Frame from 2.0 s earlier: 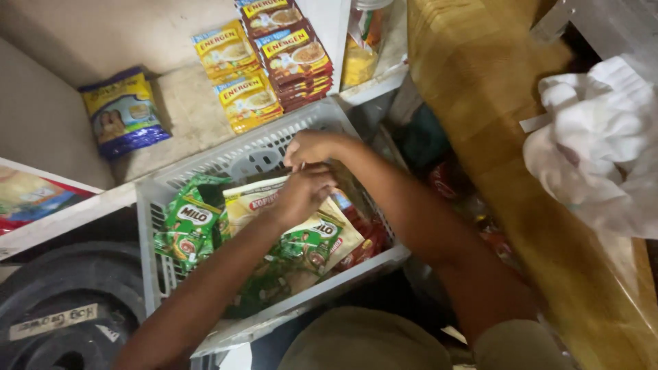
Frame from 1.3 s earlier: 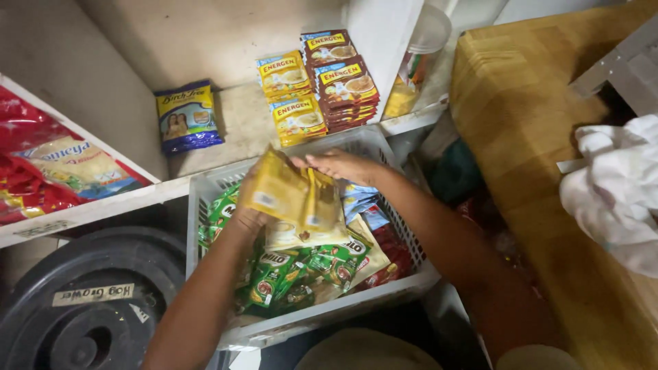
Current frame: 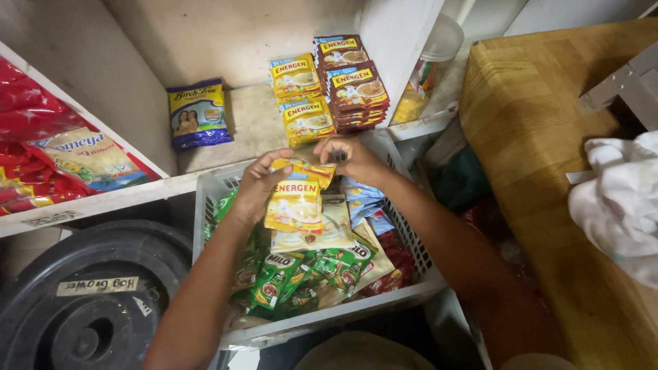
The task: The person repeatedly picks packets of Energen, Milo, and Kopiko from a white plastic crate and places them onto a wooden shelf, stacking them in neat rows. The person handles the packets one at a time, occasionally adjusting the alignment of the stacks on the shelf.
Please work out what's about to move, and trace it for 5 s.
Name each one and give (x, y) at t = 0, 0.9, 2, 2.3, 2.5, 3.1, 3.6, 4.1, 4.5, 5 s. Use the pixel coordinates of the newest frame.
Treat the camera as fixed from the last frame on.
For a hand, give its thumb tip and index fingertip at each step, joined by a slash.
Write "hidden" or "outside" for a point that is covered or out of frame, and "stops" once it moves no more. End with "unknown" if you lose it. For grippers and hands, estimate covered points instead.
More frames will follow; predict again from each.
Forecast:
yellow Energen twin sachet strip: (298, 195) (300, 158) (278, 147) (267, 148) (276, 154) (303, 178) (325, 168) (318, 166) (320, 174) (302, 154)
left hand: (291, 171)/(293, 154) (293, 171)/(273, 121) (265, 148)/(253, 119) (257, 151)/(254, 124) (260, 147)/(253, 120) (287, 156)/(292, 153) (307, 174)/(309, 164) (294, 159)/(306, 154) (296, 158)/(308, 152) (285, 152)/(289, 140)
right hand: (325, 173)/(325, 164) (322, 145)/(316, 144) (310, 198)/(305, 182) (303, 200)/(297, 175) (310, 157)/(315, 144) (316, 156)/(310, 141) (350, 123)/(336, 118) (347, 128)/(336, 124) (346, 128)/(338, 122) (347, 121)/(323, 116)

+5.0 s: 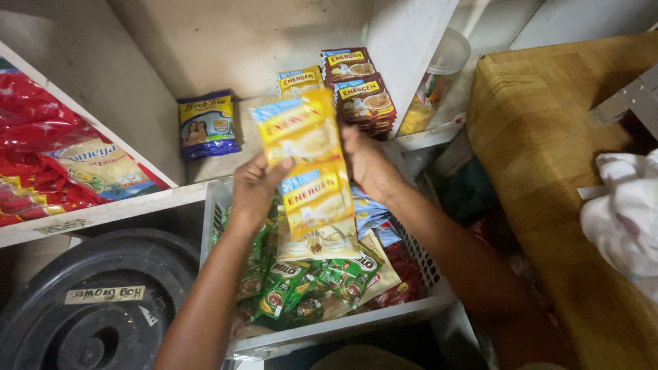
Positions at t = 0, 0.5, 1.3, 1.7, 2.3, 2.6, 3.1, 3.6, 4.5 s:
yellow Energen twin sachet strip: (306, 164) (273, 143) (283, 164) (284, 150) (300, 105) (307, 107) (307, 113) (302, 110) (299, 102)
left hand: (289, 163)/(294, 151) (283, 168)/(263, 134) (276, 179)/(270, 154) (272, 159)/(269, 137) (280, 104)/(279, 95) (287, 108)/(286, 101) (295, 111)/(287, 104) (286, 116)/(282, 110) (284, 96)/(276, 82)
right hand: (351, 132)/(327, 127) (318, 175)/(312, 173) (305, 153)/(305, 156) (305, 143)/(302, 144) (315, 93)/(319, 88) (327, 84)/(330, 88) (316, 86)/(317, 84) (296, 129)/(307, 107) (288, 134)/(298, 104)

